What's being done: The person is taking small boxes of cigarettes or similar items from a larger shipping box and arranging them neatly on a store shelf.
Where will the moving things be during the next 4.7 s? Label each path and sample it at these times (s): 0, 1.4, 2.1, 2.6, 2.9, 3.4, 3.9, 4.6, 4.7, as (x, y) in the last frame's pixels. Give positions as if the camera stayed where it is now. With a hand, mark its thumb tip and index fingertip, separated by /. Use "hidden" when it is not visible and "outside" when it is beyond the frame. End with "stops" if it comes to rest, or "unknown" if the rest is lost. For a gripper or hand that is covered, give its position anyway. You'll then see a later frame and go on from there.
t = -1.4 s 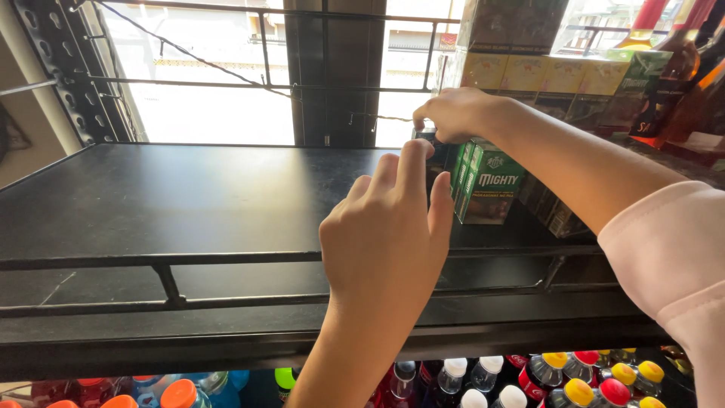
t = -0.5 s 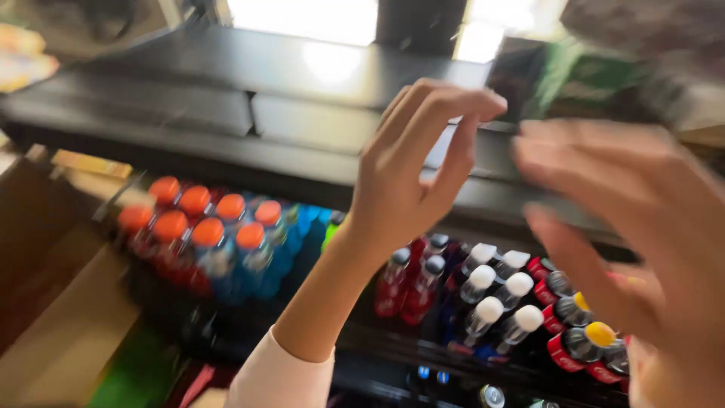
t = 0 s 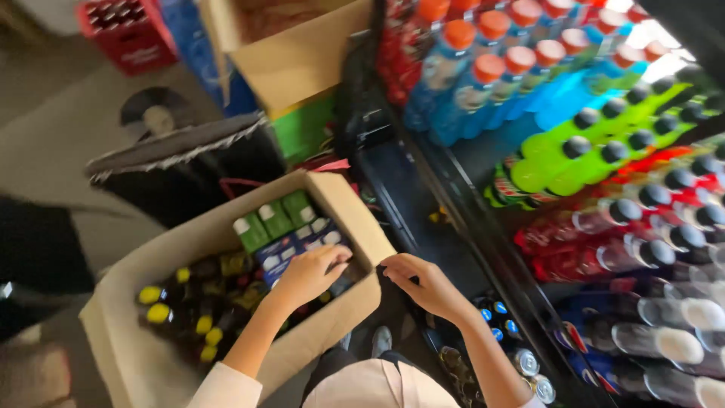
blue Fortune cigarette pack: hidden hidden (323, 277) (392, 243) (508, 255) hidden hidden outside outside
blue Fortune cigarette pack: hidden hidden hidden (316, 265) (361, 200) hidden hidden hidden hidden
left hand: (344, 265)/(346, 256) (343, 292)/(342, 285) (338, 291)/(335, 282) (295, 272)/(299, 259) (328, 215)/(328, 185) unknown
right hand: (389, 275)/(383, 263) (346, 282)/(332, 284) (335, 282)/(326, 269) (416, 225)/(410, 214) (569, 270)/(574, 232) unknown

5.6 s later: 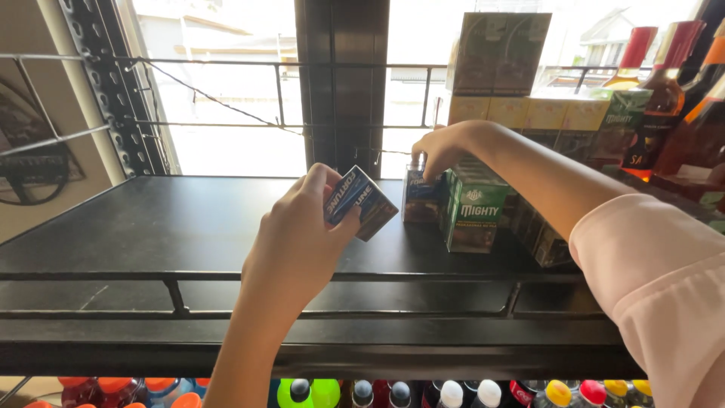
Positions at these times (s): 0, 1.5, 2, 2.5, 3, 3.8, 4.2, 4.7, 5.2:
blue Fortune cigarette pack: (360, 204) (417, 191) (424, 205) (421, 206) (422, 205) hidden hidden hidden hidden
left hand: (354, 208)/(339, 198) (414, 179)/(411, 159) (420, 191)/(416, 170) (415, 196)/(425, 164) (412, 197)/(423, 161) outside outside outside outside
right hand: (430, 187)/(416, 162) (507, 123)/(498, 111) (504, 134)/(494, 121) (498, 146)/(489, 134) (495, 150)/(484, 136) outside outside outside outside

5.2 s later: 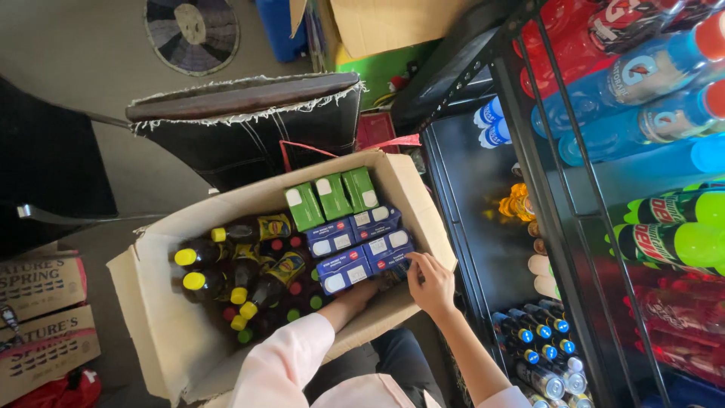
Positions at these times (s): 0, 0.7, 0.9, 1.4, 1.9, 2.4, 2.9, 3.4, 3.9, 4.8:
blue Fortune cigarette pack: hidden hidden hidden (387, 292) (509, 332) outside hidden hidden hidden hidden
blue Fortune cigarette pack: hidden hidden hidden hidden (483, 292) outside hidden hidden hidden hidden
left hand: (388, 277)/(388, 272) (387, 275)/(374, 271) (394, 272)/(388, 271) (382, 298)/(376, 289) (489, 341)/(476, 289) (706, 403)/outside unknown
right hand: (413, 261)/(409, 256) (414, 264)/(410, 259) (413, 265)/(409, 259) (415, 259)/(413, 254) (525, 348)/(548, 289) outside unknown

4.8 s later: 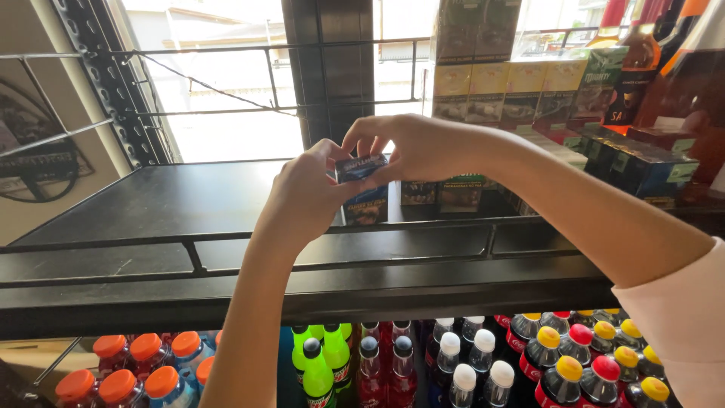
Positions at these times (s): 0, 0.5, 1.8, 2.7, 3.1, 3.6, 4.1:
blue Fortune cigarette pack: (364, 189) (419, 174) hidden hidden hidden hidden hidden
left hand: (375, 184)/(346, 162) (362, 179)/(343, 154) (291, 387)/(291, 367) outside outside outside outside
right hand: (367, 189)/(348, 155) (422, 159)/(422, 142) outside outside outside outside outside

